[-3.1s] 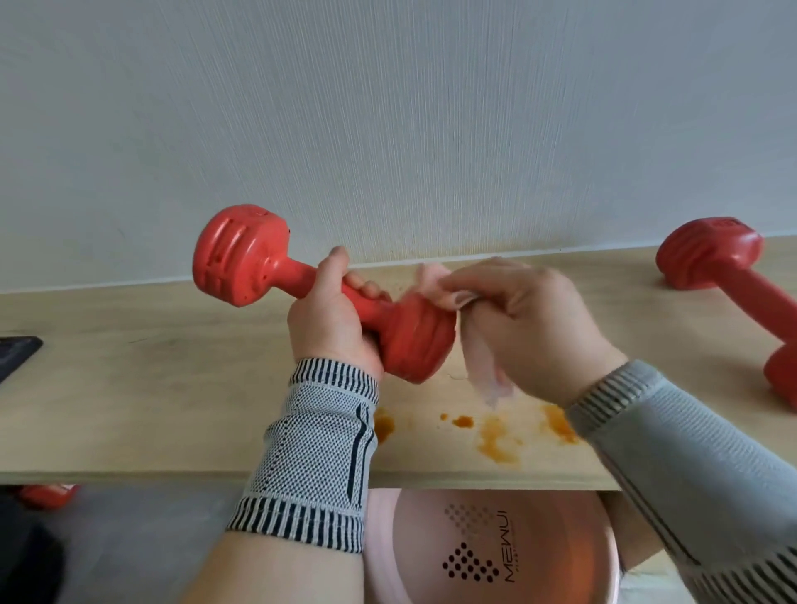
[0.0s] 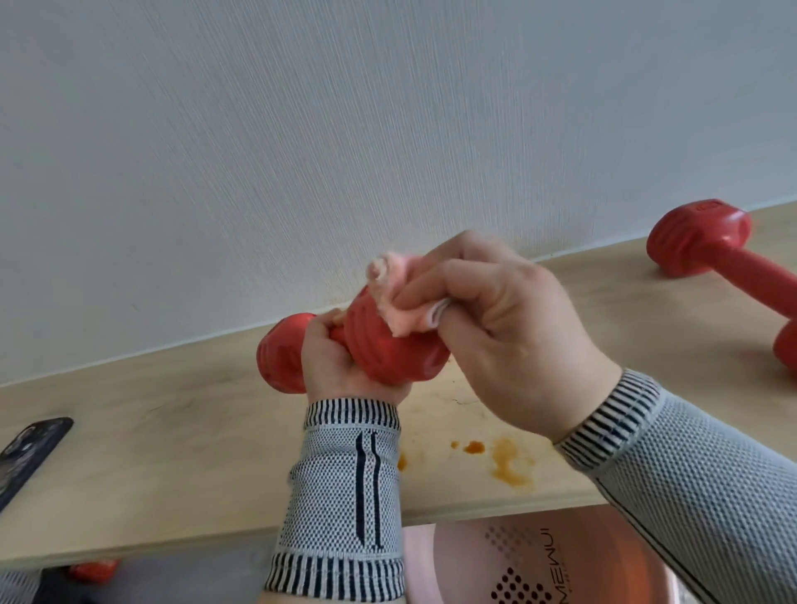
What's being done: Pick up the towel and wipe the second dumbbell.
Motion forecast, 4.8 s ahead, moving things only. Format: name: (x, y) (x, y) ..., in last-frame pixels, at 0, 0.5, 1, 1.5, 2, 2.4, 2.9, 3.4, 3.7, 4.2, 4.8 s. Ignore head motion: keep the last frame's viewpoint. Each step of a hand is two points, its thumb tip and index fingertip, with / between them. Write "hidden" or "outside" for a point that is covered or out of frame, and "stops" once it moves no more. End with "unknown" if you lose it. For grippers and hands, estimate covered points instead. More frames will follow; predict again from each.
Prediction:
small red dumbbell: hidden hidden (341, 326) (369, 330) (402, 337) (414, 338) (467, 351) (436, 348) (396, 328) (375, 275) (443, 251)
pink and white towel: (405, 296) (435, 288) (469, 329) (485, 324) (508, 357) (468, 367) (467, 312) (552, 302) (537, 332) (520, 354) (502, 387)
right hand: (439, 297)/(394, 305) (448, 291)/(412, 292) (465, 282)/(453, 290) (456, 282)/(442, 299) (475, 314)/(461, 335) (470, 363)/(459, 368) (451, 302)/(447, 303) (566, 256)/(541, 259) (551, 286)/(526, 285) (529, 250)/(476, 299) (477, 304)/(466, 329)

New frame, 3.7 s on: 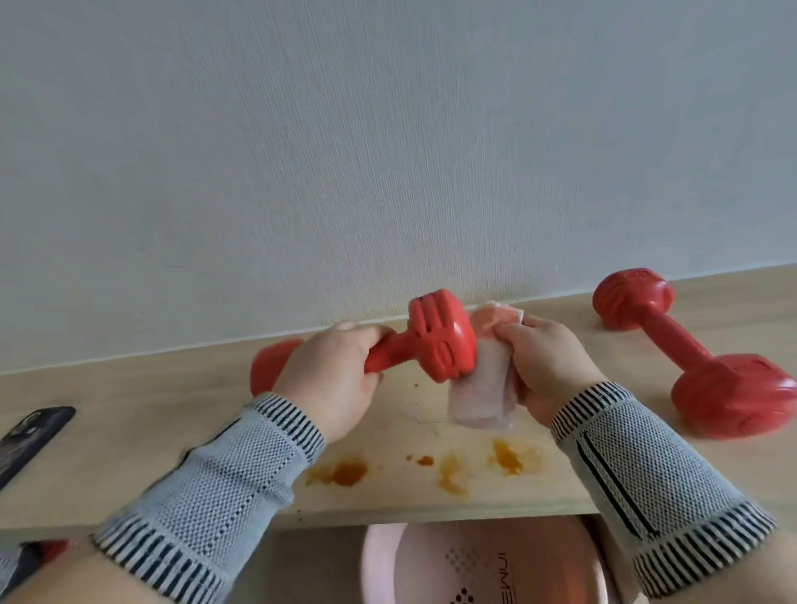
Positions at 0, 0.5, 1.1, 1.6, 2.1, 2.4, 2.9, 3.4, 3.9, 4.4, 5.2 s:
small red dumbbell: (367, 354) (354, 310) (410, 295) (395, 299) (367, 312) (376, 318) (373, 329) (375, 335) (370, 337) (362, 337) (350, 335)
pink and white towel: (484, 367) (462, 384) (449, 411) (451, 418) (460, 326) (423, 377) (428, 381) (411, 401) (424, 381) (407, 395) (473, 395)
left hand: (381, 356)/(402, 321) (361, 304)/(399, 297) (431, 296)/(428, 304) (407, 278)/(411, 275) (388, 295)/(387, 290) (398, 303)/(396, 304) (396, 314)/(393, 315) (399, 317)/(393, 318) (395, 320)/(387, 318) (387, 319)/(377, 319) (373, 320)/(364, 318)
right hand: (498, 331)/(479, 328) (473, 303)/(434, 336) (433, 341)/(427, 360) (445, 325)/(420, 355) (461, 331)/(443, 318) (443, 363)/(413, 367) (446, 372)/(412, 380) (420, 389)/(400, 402) (431, 363)/(408, 376) (415, 380)/(389, 393) (468, 367)/(437, 374)

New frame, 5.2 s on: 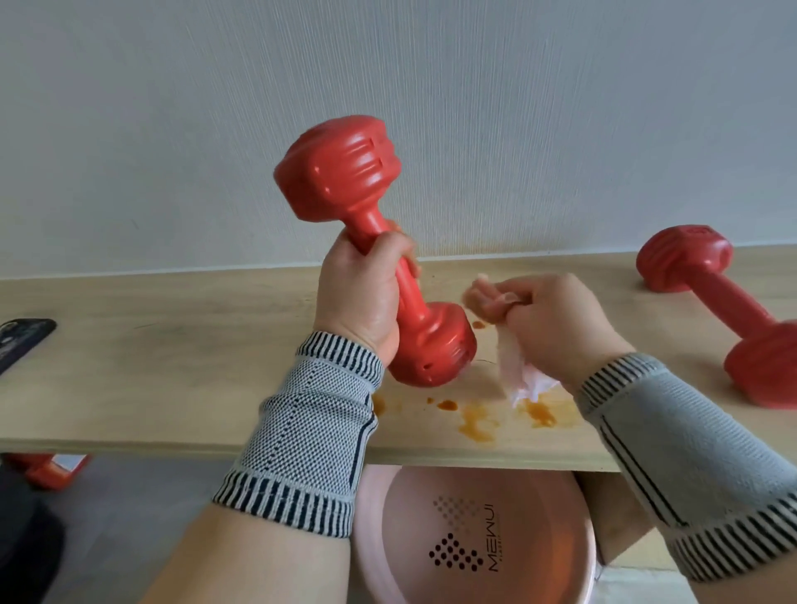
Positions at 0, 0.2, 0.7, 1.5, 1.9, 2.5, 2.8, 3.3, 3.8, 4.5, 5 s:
small red dumbbell: (384, 255) (364, 242) (376, 255) (357, 261) (371, 265) (372, 252) (350, 243) (368, 255) (367, 257) (369, 262) (348, 250)
pink and white towel: (511, 339) (507, 316) (497, 339) (479, 317) (435, 315) (472, 378) (468, 354) (431, 314) (435, 313) (431, 316) (484, 381)
left hand: (412, 241)/(404, 236) (397, 231)/(386, 225) (401, 242)/(395, 241) (380, 199)/(373, 234) (399, 215)/(391, 252) (395, 190)/(397, 232) (362, 200)/(368, 216) (386, 241)/(384, 248) (393, 242)/(389, 250) (391, 245)/(389, 253) (381, 207)/(372, 227)
right hand: (507, 308)/(472, 313) (500, 286)/(466, 277) (493, 300)/(462, 305) (476, 283)/(452, 265) (458, 300)/(417, 312) (446, 297)/(433, 315) (460, 304)/(447, 303) (445, 303)/(414, 318) (443, 295)/(416, 318) (448, 303)/(412, 326) (477, 339)/(453, 335)

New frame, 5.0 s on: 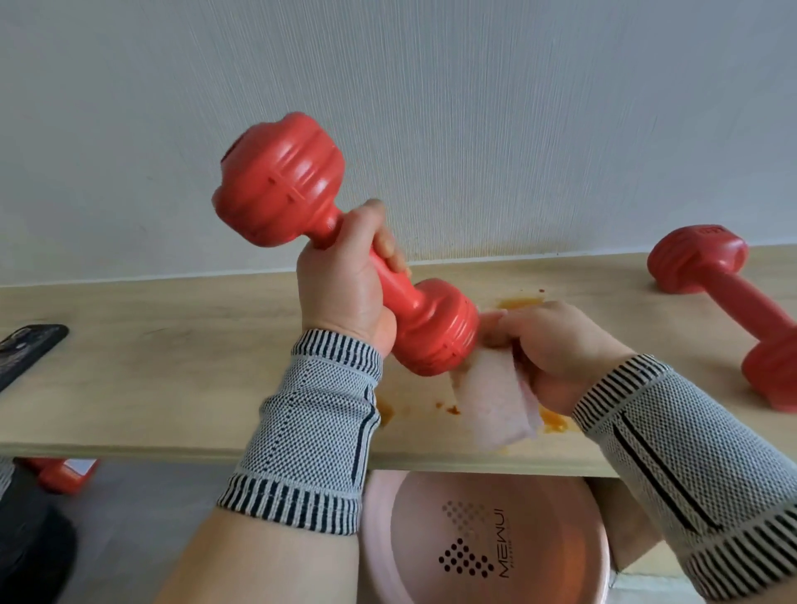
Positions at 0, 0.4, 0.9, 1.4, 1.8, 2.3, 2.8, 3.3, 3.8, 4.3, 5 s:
small red dumbbell: (356, 255) (358, 244) (370, 252) (325, 256) (319, 284) (323, 287) (319, 285) (340, 266) (329, 278) (328, 276) (329, 283)
pink and white towel: (493, 386) (459, 382) (426, 315) (511, 308) (453, 232) (392, 299) (443, 314) (483, 297) (433, 310) (475, 327) (470, 339)
left hand: (388, 211)/(379, 232) (367, 201)/(380, 229) (400, 251)/(395, 255) (336, 220)/(329, 231) (321, 251)/(319, 241) (325, 268)/(348, 260) (320, 253)/(318, 244) (346, 208)/(345, 233) (341, 224)/(335, 248) (341, 228)/(330, 246) (342, 239)/(331, 260)
right hand: (486, 343)/(461, 339) (462, 351)/(446, 340) (446, 304)/(413, 314) (505, 271)/(501, 260) (465, 233)/(440, 201) (434, 303)/(389, 303) (456, 301)/(430, 305) (489, 270)/(458, 257) (467, 302)/(435, 313) (481, 292)/(443, 281) (467, 289)/(442, 292)

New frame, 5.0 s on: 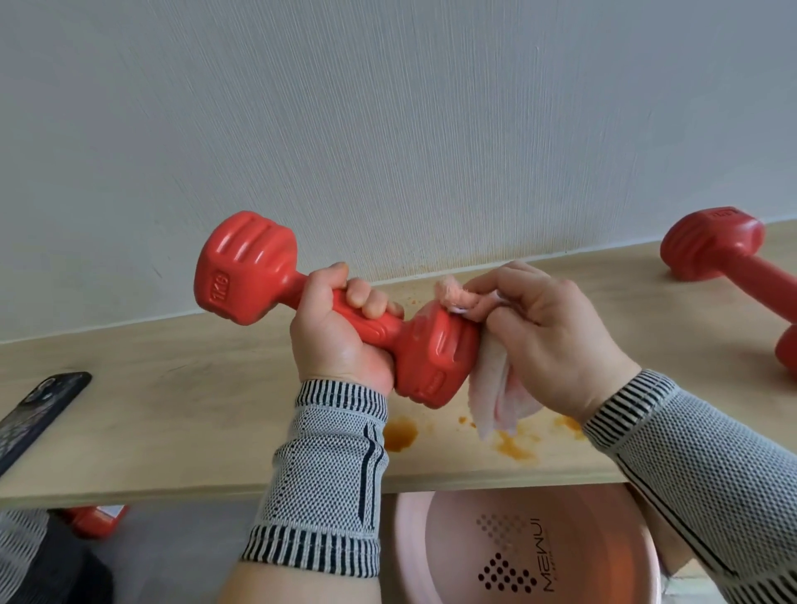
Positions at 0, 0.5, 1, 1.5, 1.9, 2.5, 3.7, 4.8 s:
small red dumbbell: (340, 309) (342, 319) (358, 320) (374, 319) (380, 318) (387, 318) (386, 325) (390, 315)
pink and white towel: (488, 352) (478, 343) (489, 334) (478, 311) (493, 308) (485, 318) (498, 313) (520, 326)
left hand: (348, 263)/(340, 286) (352, 275)/(340, 292) (366, 277)/(356, 294) (382, 274)/(374, 291) (388, 273)/(379, 289) (397, 273)/(388, 288) (391, 282)/(383, 299) (396, 269)/(384, 286)
right hand: (479, 302)/(454, 307) (476, 304)/(445, 312) (491, 303)/(454, 305) (488, 308)/(470, 320) (497, 296)/(476, 309) (499, 314)/(481, 334) (506, 300)/(488, 318) (515, 291)/(486, 302)

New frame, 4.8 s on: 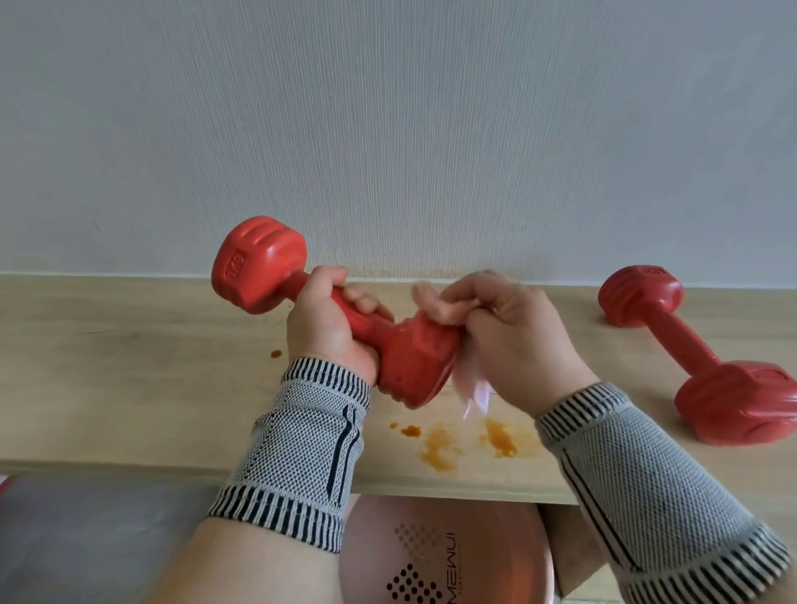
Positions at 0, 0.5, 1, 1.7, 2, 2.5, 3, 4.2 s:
small red dumbbell: (339, 311) (330, 309) (347, 291) (324, 297) (334, 290) (318, 299) (334, 298) (347, 275)
pink and white towel: (461, 341) (460, 354) (429, 318) (416, 320) (441, 330) (406, 336) (441, 332) (461, 354)
left hand: (353, 267)/(338, 281) (344, 267)/(335, 279) (349, 253)/(361, 268) (331, 260)/(343, 271) (334, 259)/(343, 265) (326, 264)/(333, 272) (339, 264)/(347, 273) (357, 253)/(346, 249)
right hand: (462, 307)/(432, 313) (467, 322)/(428, 292) (453, 317)/(413, 314) (446, 326)/(410, 325) (465, 316)/(427, 311) (429, 332)/(398, 343) (456, 308)/(423, 318) (468, 316)/(446, 288)

